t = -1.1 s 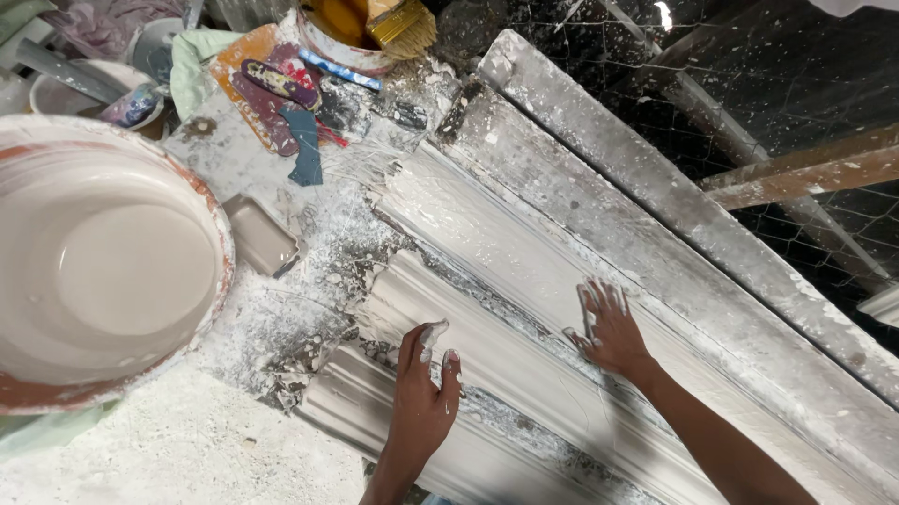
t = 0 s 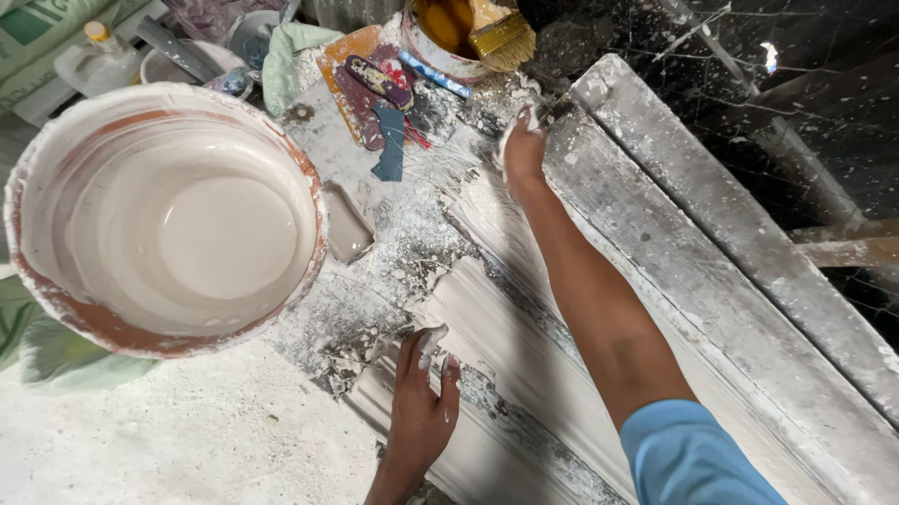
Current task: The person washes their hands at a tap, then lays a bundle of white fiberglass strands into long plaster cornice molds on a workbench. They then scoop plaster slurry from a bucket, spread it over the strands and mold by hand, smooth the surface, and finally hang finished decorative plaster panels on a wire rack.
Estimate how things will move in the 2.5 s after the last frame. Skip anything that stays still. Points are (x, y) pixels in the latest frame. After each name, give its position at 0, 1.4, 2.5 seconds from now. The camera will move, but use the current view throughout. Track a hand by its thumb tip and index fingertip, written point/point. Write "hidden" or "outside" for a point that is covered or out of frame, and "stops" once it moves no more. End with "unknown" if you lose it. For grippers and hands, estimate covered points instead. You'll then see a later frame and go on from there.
left hand: (450, 363)/(440, 331) (753, 481)/(749, 446) outside
right hand: (528, 113)/(513, 120) outside outside

